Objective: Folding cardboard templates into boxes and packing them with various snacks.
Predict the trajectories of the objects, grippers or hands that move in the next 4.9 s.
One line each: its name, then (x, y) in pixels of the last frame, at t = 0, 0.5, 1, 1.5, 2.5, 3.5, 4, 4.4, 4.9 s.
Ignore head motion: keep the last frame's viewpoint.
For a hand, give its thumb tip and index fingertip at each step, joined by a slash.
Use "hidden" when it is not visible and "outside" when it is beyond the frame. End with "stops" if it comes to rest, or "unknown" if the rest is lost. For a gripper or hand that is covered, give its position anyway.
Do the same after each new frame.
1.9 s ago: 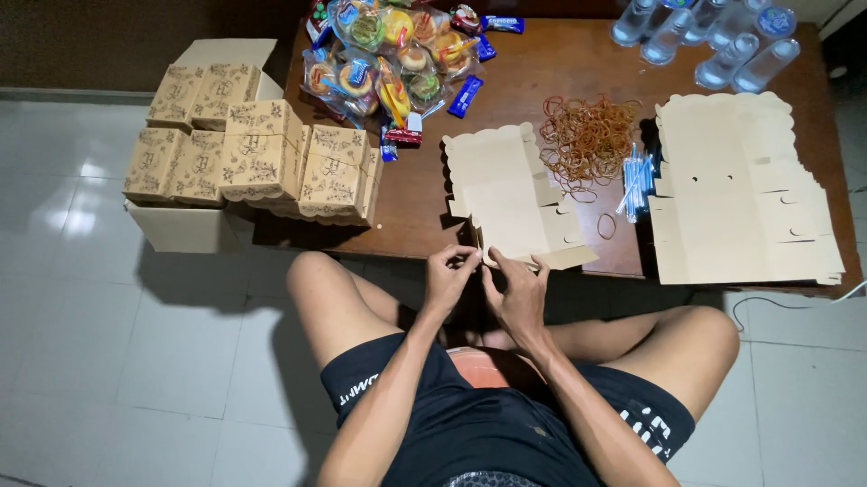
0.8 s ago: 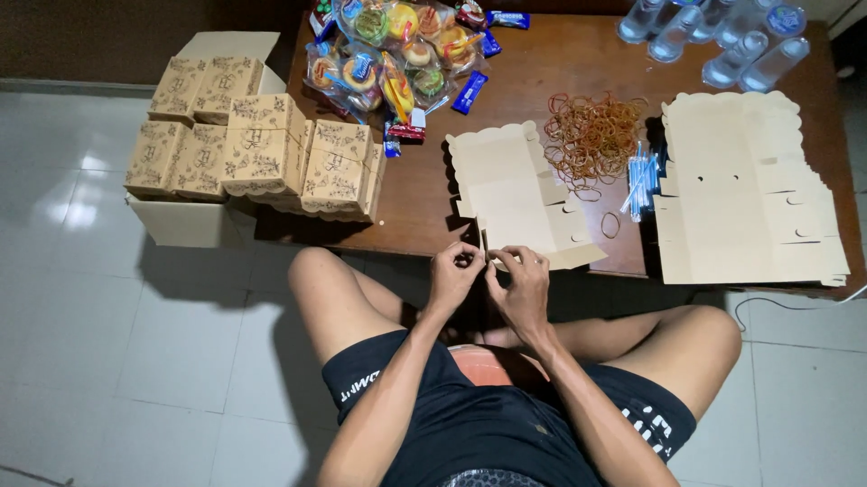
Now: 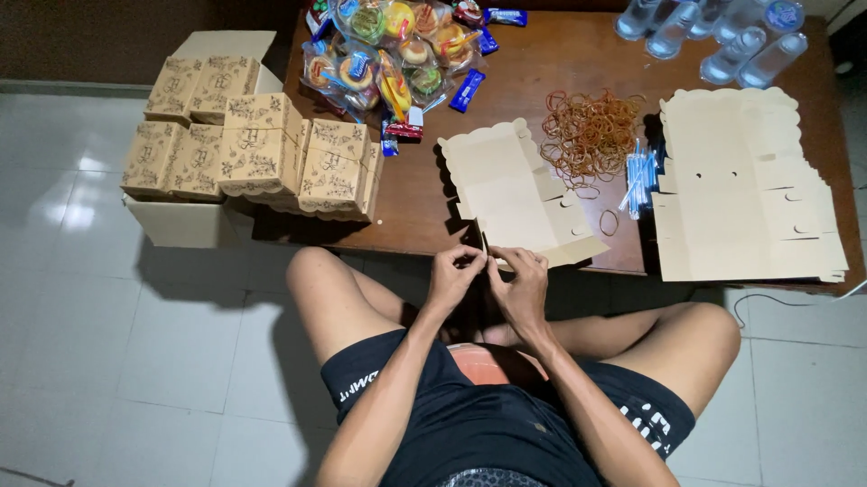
tan cardboard box template: (512, 195) (511, 195) (510, 196) (514, 197) (510, 192) (513, 193) (504, 195) (495, 196) (492, 193)
left hand: (486, 257)/(486, 254) (488, 256)/(487, 254) (486, 253)/(484, 250) (488, 252)/(487, 251) (481, 267)/(490, 242) (465, 252)/(463, 233) (513, 278)/(515, 250) (505, 276)/(511, 267) (502, 264)/(507, 258)
right hand: (490, 261)/(486, 250) (492, 264)/(490, 248) (487, 267)/(491, 247) (493, 265)/(494, 248) (490, 251)/(490, 260) (588, 248)/(600, 238) (544, 251)/(547, 255) (529, 253)/(527, 246) (538, 250)/(536, 245)

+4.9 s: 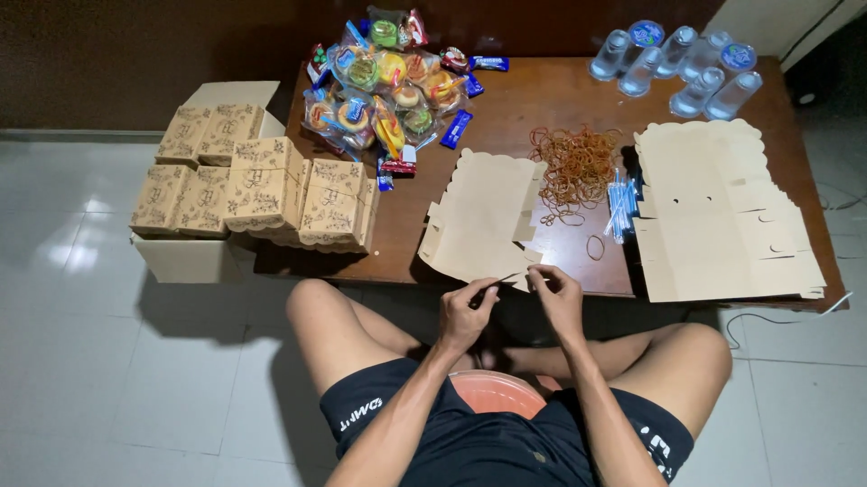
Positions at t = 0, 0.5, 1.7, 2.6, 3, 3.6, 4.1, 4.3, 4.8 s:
right hand: (530, 274)/(527, 269) (510, 286)/(531, 260) (498, 287)/(520, 266) (497, 287)/(518, 267) (496, 288)/(516, 268) (500, 286)/(515, 274) (501, 286)/(514, 272) (501, 284)/(515, 272) (505, 286)/(512, 285)

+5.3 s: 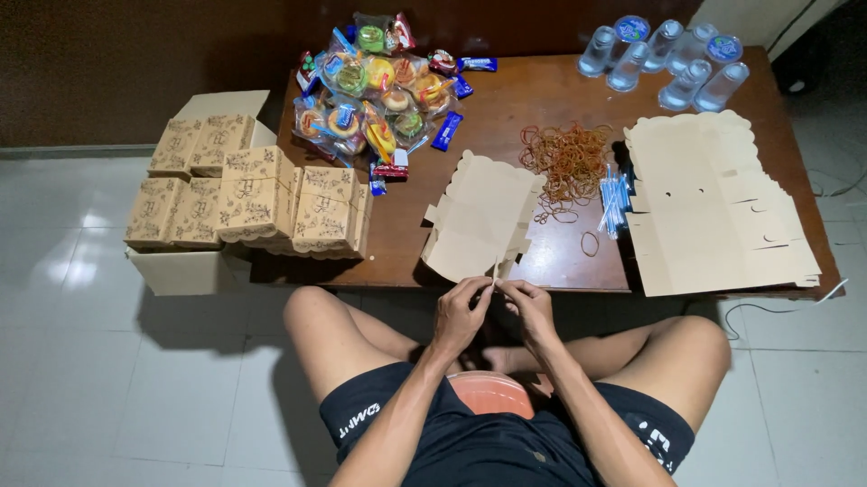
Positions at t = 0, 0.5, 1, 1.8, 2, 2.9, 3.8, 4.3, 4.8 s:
tan cardboard box template: (481, 221) (479, 221) (479, 221) (479, 221) (479, 222) (483, 223) (505, 231) (508, 230) (513, 227)
left hand: (491, 288)/(494, 282) (490, 288)/(492, 284) (494, 292)/(495, 286) (492, 291)/(496, 280) (494, 290)/(495, 278) (498, 304)/(500, 291) (450, 262)/(444, 250) (461, 225)/(465, 235) (497, 235)/(481, 237)
right hand: (495, 282)/(498, 285) (497, 282)/(497, 286) (497, 282)/(498, 283) (495, 279)/(495, 281) (498, 279)/(496, 281) (496, 277)/(500, 292) (536, 269)/(552, 260) (477, 302)/(467, 272) (484, 304)/(469, 286)

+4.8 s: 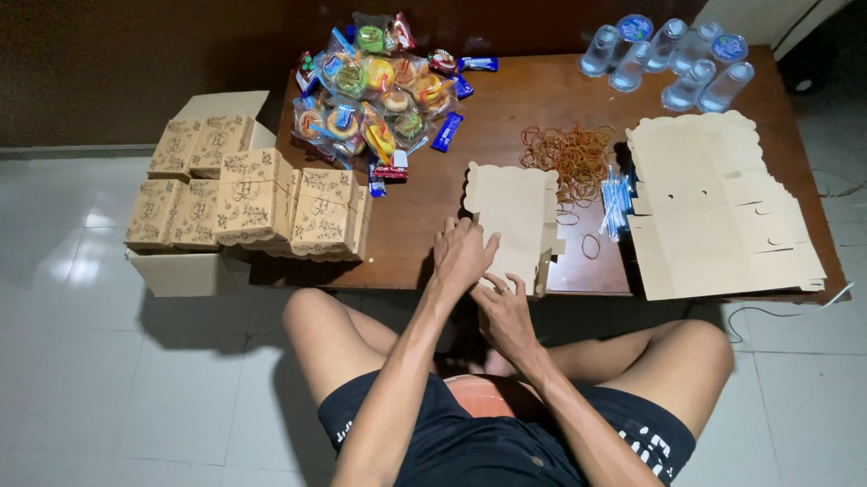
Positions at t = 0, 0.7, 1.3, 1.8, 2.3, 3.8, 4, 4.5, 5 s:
tan cardboard box template: (511, 230) (510, 233) (513, 238) (509, 249) (507, 251) stops
left hand: (495, 238)/(479, 240) (480, 263)/(476, 258) (463, 265)/(459, 254) (462, 268)/(464, 265) (465, 269)/(466, 274) (458, 265)/(462, 270) stops
right hand: (482, 307)/(467, 289) (500, 276)/(487, 257) (480, 249)/(472, 241) (475, 267)/(477, 259) (478, 271)/(476, 265) (469, 270)/(469, 266) stops

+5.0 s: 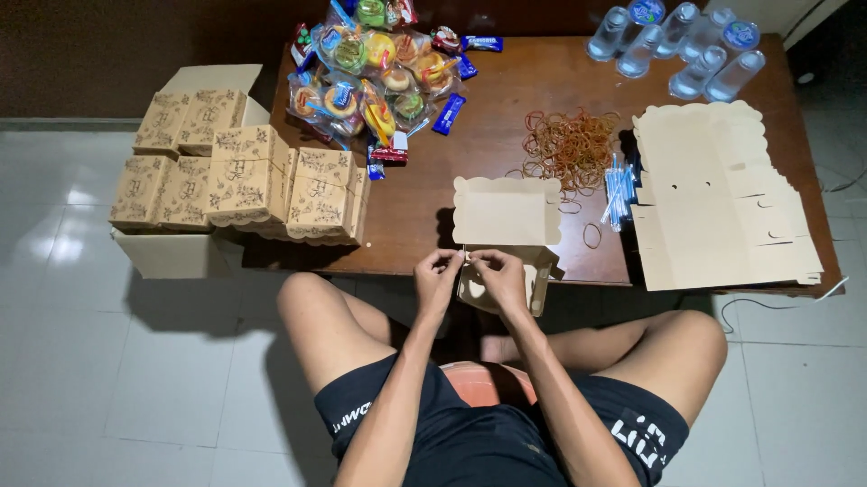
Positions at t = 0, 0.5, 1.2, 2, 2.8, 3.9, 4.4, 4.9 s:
tan cardboard box template: (505, 243) (502, 242) (508, 229) (503, 223) (509, 236) (510, 241) (500, 230) (489, 237)
left hand: (463, 254)/(462, 253) (463, 253)/(460, 256) (553, 292)/(539, 266) (540, 263)/(535, 252) (533, 312)/(538, 302) (523, 286)/(526, 269) (527, 255)/(528, 252) (515, 268)/(513, 269)
right hand: (472, 260)/(469, 254) (475, 265)/(468, 255) (567, 250)/(575, 240) (551, 259)/(554, 249) (541, 260)/(544, 255) (526, 260)/(538, 256) (522, 265)/(531, 257) (524, 272)/(533, 261)

